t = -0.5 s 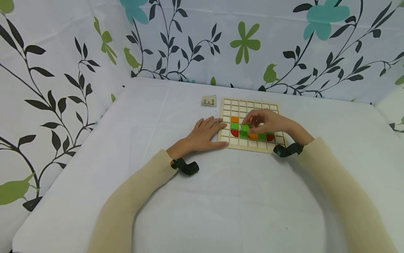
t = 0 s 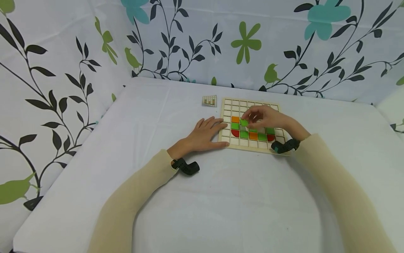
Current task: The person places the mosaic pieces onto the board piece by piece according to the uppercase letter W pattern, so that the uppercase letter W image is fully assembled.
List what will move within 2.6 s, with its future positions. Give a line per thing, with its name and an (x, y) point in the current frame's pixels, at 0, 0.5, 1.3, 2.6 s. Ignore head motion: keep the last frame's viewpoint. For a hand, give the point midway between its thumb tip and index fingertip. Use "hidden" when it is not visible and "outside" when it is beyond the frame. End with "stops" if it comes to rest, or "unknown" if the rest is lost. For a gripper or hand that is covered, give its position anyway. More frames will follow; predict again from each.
green square mosaic tile: (244, 123) (243, 117) (237, 113) (236, 113)
right hand: (242, 123) (240, 117) (235, 113) (235, 110)

